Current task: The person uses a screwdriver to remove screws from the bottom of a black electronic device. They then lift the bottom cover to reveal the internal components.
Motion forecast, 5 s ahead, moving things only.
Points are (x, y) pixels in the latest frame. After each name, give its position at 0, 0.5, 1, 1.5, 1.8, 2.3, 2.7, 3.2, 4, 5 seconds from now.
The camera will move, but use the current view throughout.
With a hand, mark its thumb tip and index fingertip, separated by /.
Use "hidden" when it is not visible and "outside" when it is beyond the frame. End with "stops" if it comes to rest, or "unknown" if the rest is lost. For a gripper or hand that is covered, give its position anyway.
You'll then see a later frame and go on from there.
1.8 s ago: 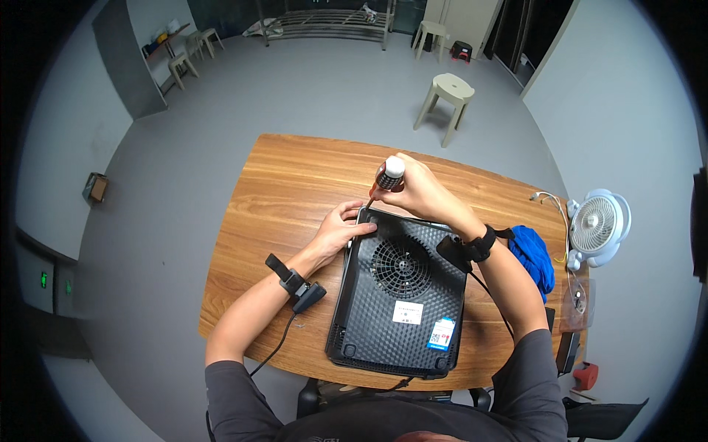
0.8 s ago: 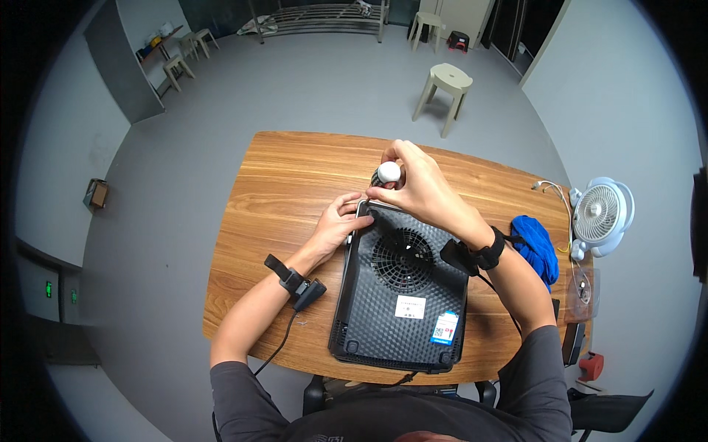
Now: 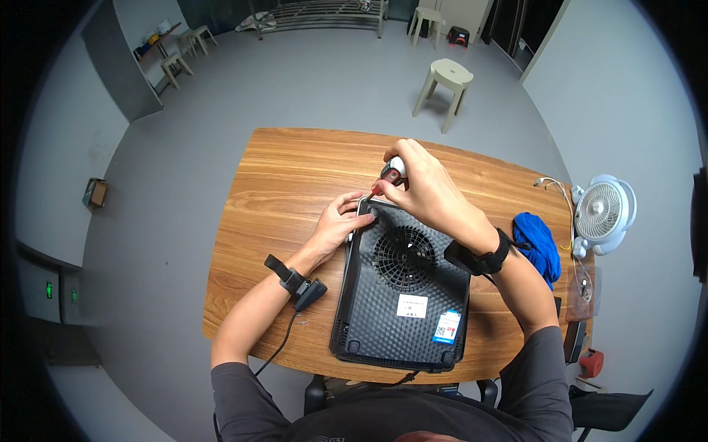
left hand: (372, 217)/(362, 193) (373, 217)/(366, 197) (374, 218)/(367, 200) (370, 220)/(365, 206) (370, 220)/(370, 209) stops
right hand: (384, 183)/(392, 159) (382, 182)/(387, 155) (375, 188)/(386, 165) (377, 188)/(382, 167) (379, 190)/(380, 164) (377, 191)/(380, 166) (380, 189)/(384, 165) (378, 188)/(379, 171) (374, 186)/(382, 163) (380, 191)/(383, 173)

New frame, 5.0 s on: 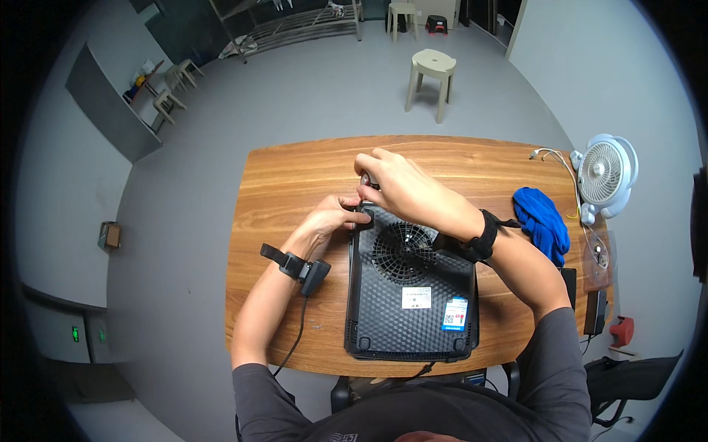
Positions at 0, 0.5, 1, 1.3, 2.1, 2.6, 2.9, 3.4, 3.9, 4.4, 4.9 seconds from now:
red and white screwdriver: (365, 182) (369, 179) (369, 182) (362, 190) (377, 257) (395, 297) (433, 291) (500, 278) (505, 271) (506, 263) (504, 261)
small metal screw: hidden hidden (363, 204) (352, 204) (311, 288) (316, 299) (315, 303) hidden hidden hidden hidden
left hand: (370, 220)/(369, 212) (370, 218)/(370, 209) (368, 211)/(368, 207) (353, 205)/(357, 203) (315, 287)/(307, 288) (316, 305)/(310, 301) (316, 302)/(312, 298) (333, 295)/(328, 285) (383, 315)/(374, 284) stops
right hand: (366, 191)/(367, 175) (366, 177)/(361, 163) (362, 182)/(361, 167) (357, 185)/(358, 169) (385, 231)/(395, 213) (409, 271)/(417, 256) (452, 268)/(456, 255) (512, 268)/(509, 267) (498, 276)/(500, 267) (497, 271)/(503, 259) (496, 273)/(502, 260)

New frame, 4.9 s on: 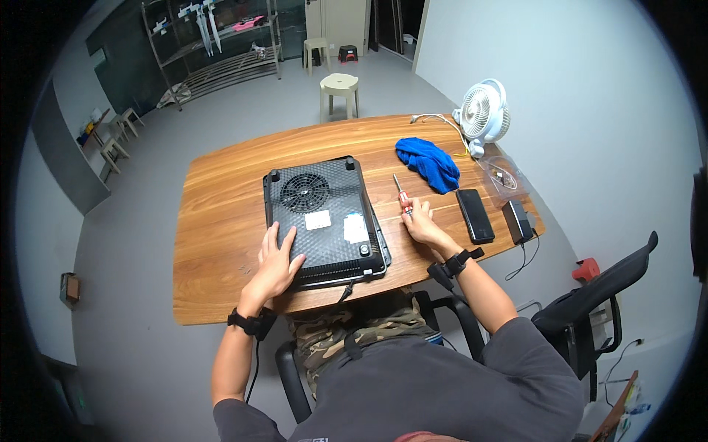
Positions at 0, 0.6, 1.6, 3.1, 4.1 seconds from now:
black induction cooker bottom housing with fan and copper coil: (320, 220) (322, 221) (323, 217) (238, 200) (225, 190)
left hand: (303, 258)/(292, 229) (296, 262)/(279, 233) (286, 260)/(270, 236) (226, 213)/(207, 170) (190, 188)/(184, 142)
right hand: (403, 217)/(407, 205) (403, 223)/(407, 207) (377, 204)/(374, 208) (252, 198)/(247, 196) (264, 221)/(259, 218)

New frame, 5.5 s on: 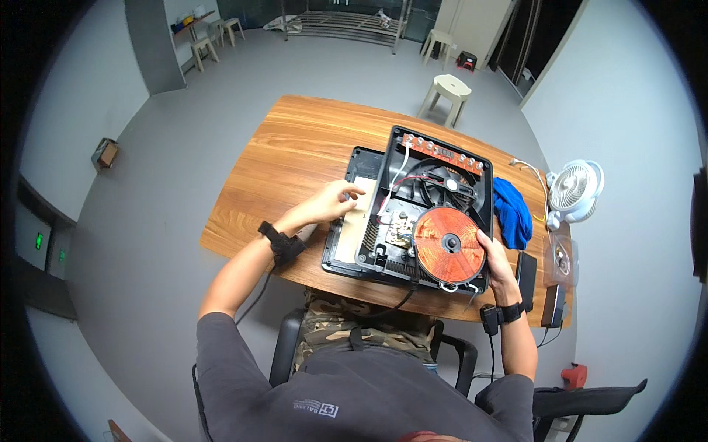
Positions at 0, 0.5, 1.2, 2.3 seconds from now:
black induction cooker bottom housing with fan and copper coil: (429, 208) (427, 210) (399, 209) (399, 212)
left hand: (358, 203)/(363, 196) (362, 214)/(363, 209) (306, 202)/(302, 197) (405, 206)/(404, 196)
right hand: (478, 230)/(465, 230) (476, 229)/(463, 228) (443, 222)/(433, 223) (430, 223)/(421, 218)

